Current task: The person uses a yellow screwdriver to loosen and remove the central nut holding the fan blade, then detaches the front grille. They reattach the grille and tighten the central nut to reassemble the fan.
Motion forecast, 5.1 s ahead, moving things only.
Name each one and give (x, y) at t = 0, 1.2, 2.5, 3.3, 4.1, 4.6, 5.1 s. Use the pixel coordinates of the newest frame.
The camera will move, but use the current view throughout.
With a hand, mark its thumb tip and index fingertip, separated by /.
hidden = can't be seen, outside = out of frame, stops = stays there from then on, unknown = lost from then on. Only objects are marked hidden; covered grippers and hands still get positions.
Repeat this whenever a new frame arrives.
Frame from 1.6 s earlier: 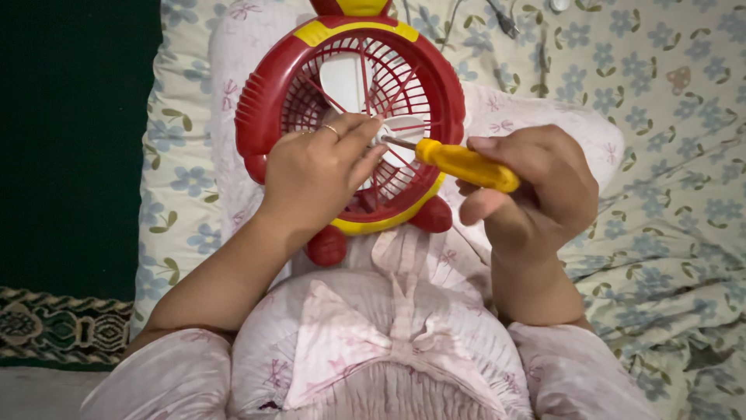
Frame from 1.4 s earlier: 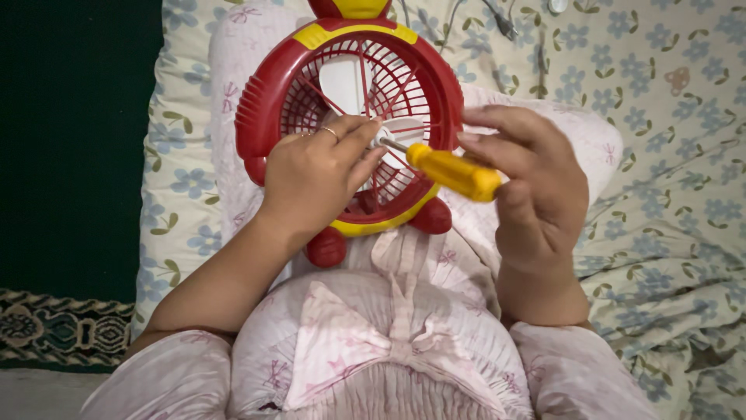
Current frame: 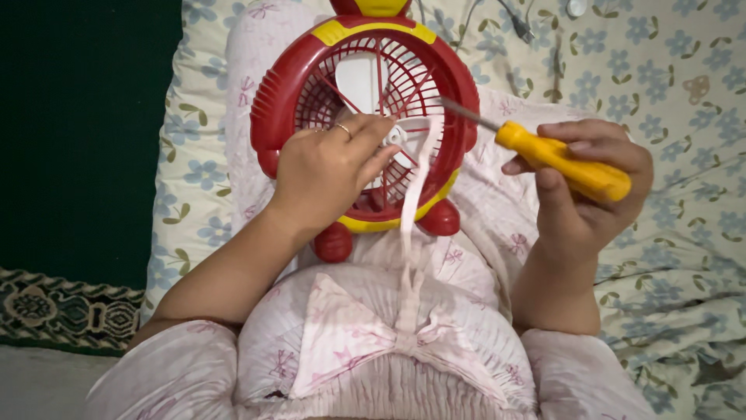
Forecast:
yellow screwdriver: (542, 152) (461, 146) (459, 150) (458, 158) (467, 146) (470, 146) (474, 153)
right hand: (546, 171)/(580, 145) (497, 187)/(496, 121) (493, 176)/(491, 136) (489, 182)/(494, 138) (491, 162)/(510, 124) (510, 172)/(521, 112) (494, 150)/(541, 138)

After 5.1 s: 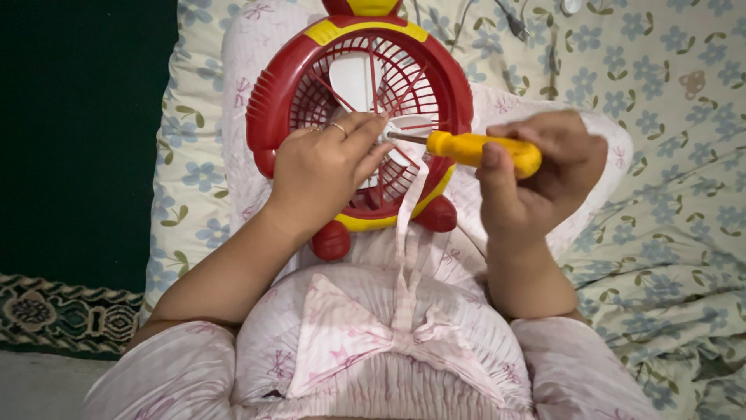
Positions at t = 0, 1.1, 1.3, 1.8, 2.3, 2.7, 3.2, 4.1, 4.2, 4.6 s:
yellow screwdriver: (469, 148) (445, 152) (441, 163) (444, 151) (444, 152) (445, 148) (454, 139) (451, 152) (451, 152) (456, 145)
right hand: (489, 145)/(535, 131) (480, 169)/(487, 133) (449, 177)/(480, 156) (438, 179)/(481, 143) (454, 187)/(485, 133) (463, 168)/(492, 135) (475, 153)/(493, 120) (451, 161)/(481, 130) (450, 160)/(479, 130) (460, 152)/(491, 121)

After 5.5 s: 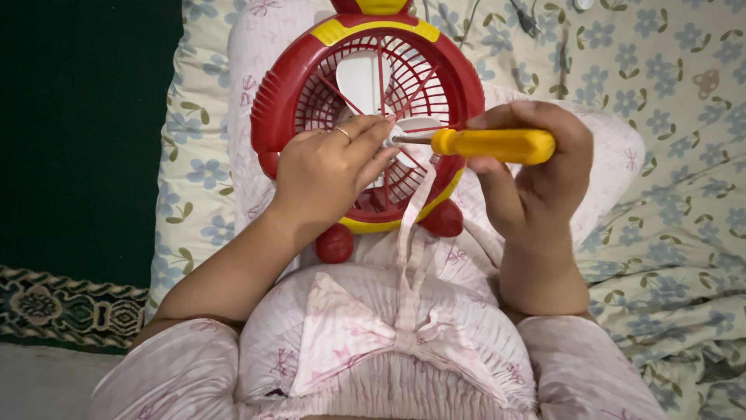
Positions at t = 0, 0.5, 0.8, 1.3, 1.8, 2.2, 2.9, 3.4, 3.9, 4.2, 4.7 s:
yellow screwdriver: (478, 144) (463, 159) (450, 153) (450, 146) (455, 141) (461, 137) (436, 164) (471, 152) (441, 165) (473, 132) (497, 175)
right hand: (467, 160)/(525, 117) (461, 169)/(491, 116) (459, 157)/(468, 134) (466, 144)/(482, 124) (479, 156)/(485, 108) (482, 152)/(511, 117) (441, 182)/(459, 158) (476, 159)/(535, 135) (458, 180)/(464, 165) (483, 142)/(532, 113) (510, 207)/(547, 158)

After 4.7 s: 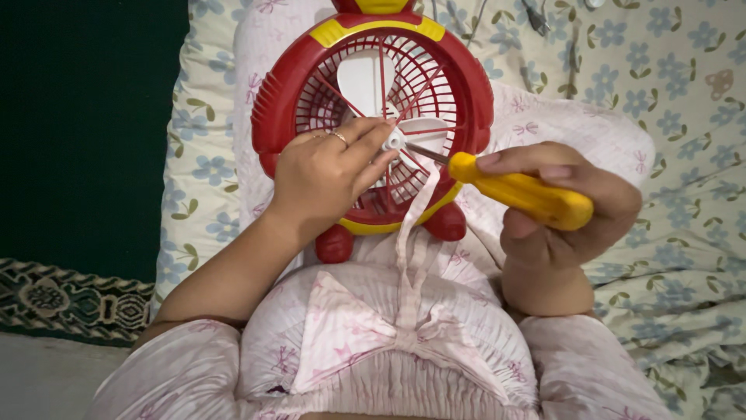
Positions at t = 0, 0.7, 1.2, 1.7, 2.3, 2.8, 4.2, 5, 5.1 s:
yellow screwdriver: (501, 184) (472, 163) (458, 155) (456, 154) (441, 159) (457, 157) (482, 127) (461, 153) (461, 151)
right hand: (514, 219)/(555, 167) (480, 197)/(515, 146) (459, 185)/(485, 134) (443, 160)/(492, 141) (473, 188)/(464, 148) (481, 167)/(510, 131) (481, 141)/(521, 106) (464, 160)/(496, 136) (463, 161)/(502, 134)

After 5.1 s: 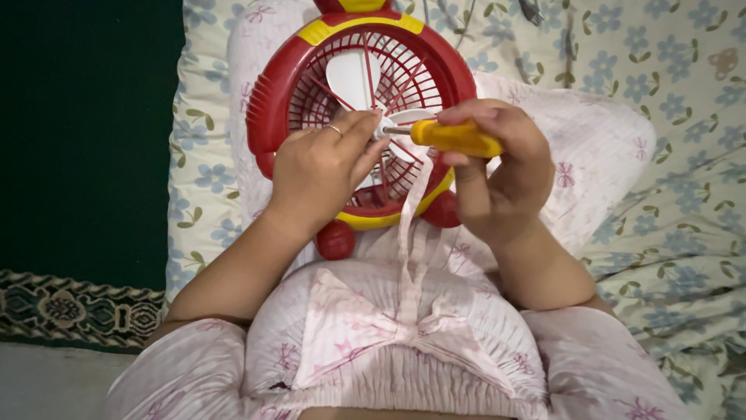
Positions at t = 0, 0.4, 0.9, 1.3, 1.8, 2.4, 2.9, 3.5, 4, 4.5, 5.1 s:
yellow screwdriver: (446, 136) (446, 139) (438, 150) (431, 149) (484, 146) (607, 166) (581, 160) (555, 154) (477, 149) (450, 141) (434, 132)
right hand: (450, 147)/(482, 117) (432, 148)/(464, 111) (458, 149)/(449, 128) (440, 159)/(464, 137) (514, 140)/(552, 137) (648, 157)/(645, 147) (475, 221)/(470, 205) (547, 169)/(572, 132) (493, 167)/(530, 139) (441, 162)/(486, 122) (418, 145)/(462, 114)

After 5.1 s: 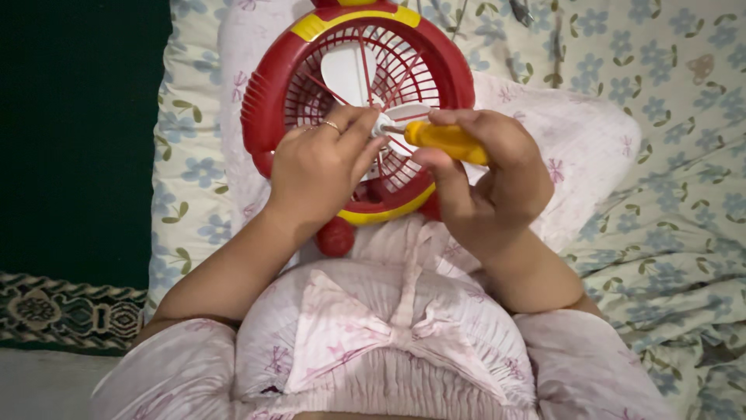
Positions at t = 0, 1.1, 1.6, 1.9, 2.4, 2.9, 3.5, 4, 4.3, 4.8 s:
yellow screwdriver: (437, 138) (515, 100) (535, 86) (534, 100) (526, 101) (505, 113) (474, 156) (471, 159) (471, 163) (465, 147)
red and yellow Iron Man fan: (360, 113) (393, 103) (418, 93) (419, 106) (403, 118) (388, 125) (375, 126) (374, 125) (372, 124) (374, 116)
right hand: (420, 150)/(468, 121) (495, 107)/(477, 88) (516, 76)/(492, 58) (512, 91)/(488, 75) (512, 91)/(485, 68) (472, 101)/(452, 94) (463, 170)/(514, 133) (493, 182)/(515, 131) (507, 182)/(486, 180) (519, 163)/(518, 175)

